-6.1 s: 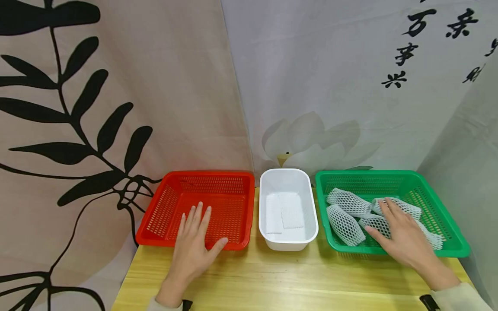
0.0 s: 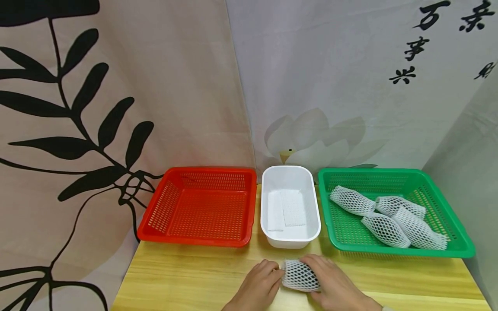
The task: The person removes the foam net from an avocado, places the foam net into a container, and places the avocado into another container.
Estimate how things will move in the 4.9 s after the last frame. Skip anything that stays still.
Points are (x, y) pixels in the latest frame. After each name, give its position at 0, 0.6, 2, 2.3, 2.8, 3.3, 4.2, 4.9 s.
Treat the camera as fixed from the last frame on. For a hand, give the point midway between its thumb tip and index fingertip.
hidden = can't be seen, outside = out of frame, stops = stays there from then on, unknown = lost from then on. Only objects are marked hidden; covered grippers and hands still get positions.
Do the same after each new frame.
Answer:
white foam net sleeve: (300, 276) (304, 277) (308, 278) (307, 279) (305, 280) (307, 278) (320, 267) (316, 241)
dark avocado: (305, 276) (308, 277) (301, 278) (297, 279) (294, 280) (290, 278) (280, 270) (259, 250)
left hand: (279, 277) (281, 274) (288, 278) (288, 280) (290, 283) (287, 279) (277, 273) (257, 252)
right hand: (301, 274) (305, 275) (309, 277) (307, 278) (307, 281) (312, 279) (326, 269) (324, 242)

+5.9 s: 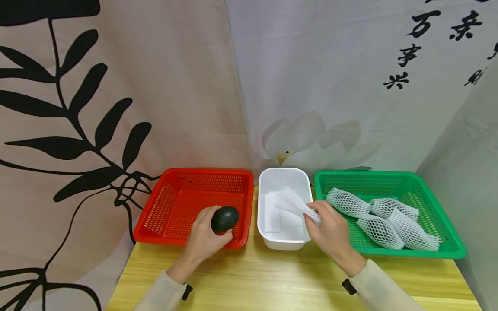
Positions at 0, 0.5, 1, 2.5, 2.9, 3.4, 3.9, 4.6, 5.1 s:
white foam net sleeve: (294, 204) (287, 192) (283, 196) (290, 212) stops
dark avocado: (225, 219) (220, 214) (220, 212) (225, 218) (225, 219) (224, 221) (224, 224) (223, 224) (218, 227)
white foam net sleeve: (381, 232) (381, 232) (381, 232) (381, 232) (381, 232) (381, 232) (371, 226) (368, 226) (372, 222)
right hand: (303, 210) (293, 198) (287, 196) (311, 200) (347, 202) (363, 216) (370, 226) (370, 229) (372, 223)

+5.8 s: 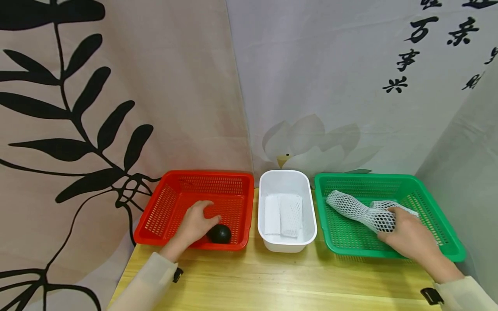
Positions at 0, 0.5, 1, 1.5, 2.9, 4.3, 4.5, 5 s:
white foam net sleeve: (379, 219) (382, 214) (373, 218) (356, 228) (316, 259) (295, 278) stops
dark avocado: (384, 221) (388, 217) (379, 220) (362, 230) (323, 260) (302, 278) stops
left hand: (213, 210) (214, 207) (217, 208) (221, 215) (250, 247) (271, 278) stops
right hand: (378, 222) (378, 214) (368, 218) (352, 227) (312, 257) (292, 276) (292, 277) (297, 278)

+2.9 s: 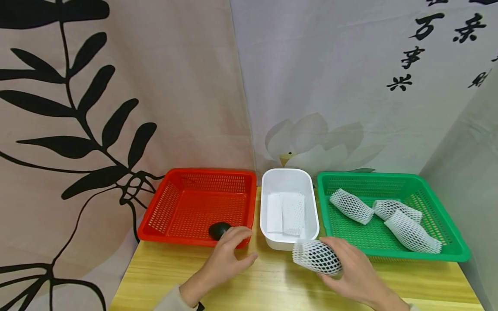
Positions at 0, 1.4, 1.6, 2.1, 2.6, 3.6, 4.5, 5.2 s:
white foam net sleeve: (317, 257) (297, 276) (297, 276) (300, 278) (303, 279) (305, 279) stops
dark avocado: (325, 258) (303, 277) (303, 277) (304, 278) (306, 279) (299, 280) (295, 281) (292, 280)
left hand: (252, 245) (273, 275) (274, 276) (275, 278) (277, 279) (286, 278) (289, 281) (289, 282)
right hand: (314, 256) (294, 274) (294, 275) (299, 277) (303, 279) (304, 280) (306, 282) (309, 282)

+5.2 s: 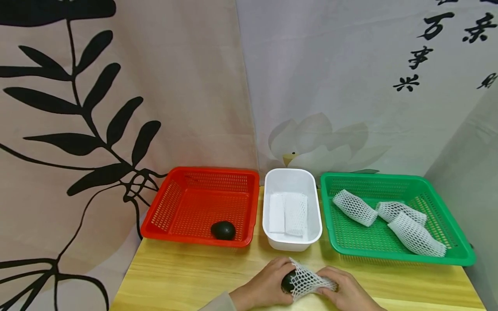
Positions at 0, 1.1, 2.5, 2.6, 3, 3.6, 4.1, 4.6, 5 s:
white foam net sleeve: (310, 281) (320, 264) (296, 203) (294, 199) (286, 193) (278, 198) (281, 212) stops
dark avocado: (293, 281) (265, 257) (209, 210) (209, 209) (203, 207) (201, 207) (200, 209) (199, 211) (199, 216)
left hand: (290, 283) (260, 259) (208, 210) (208, 209) (202, 207) (199, 208) (198, 210) (197, 212) (196, 215)
right hand: (311, 283) (326, 269) (302, 210) (300, 206) (292, 199) (281, 198) (273, 209) (295, 203) (332, 200)

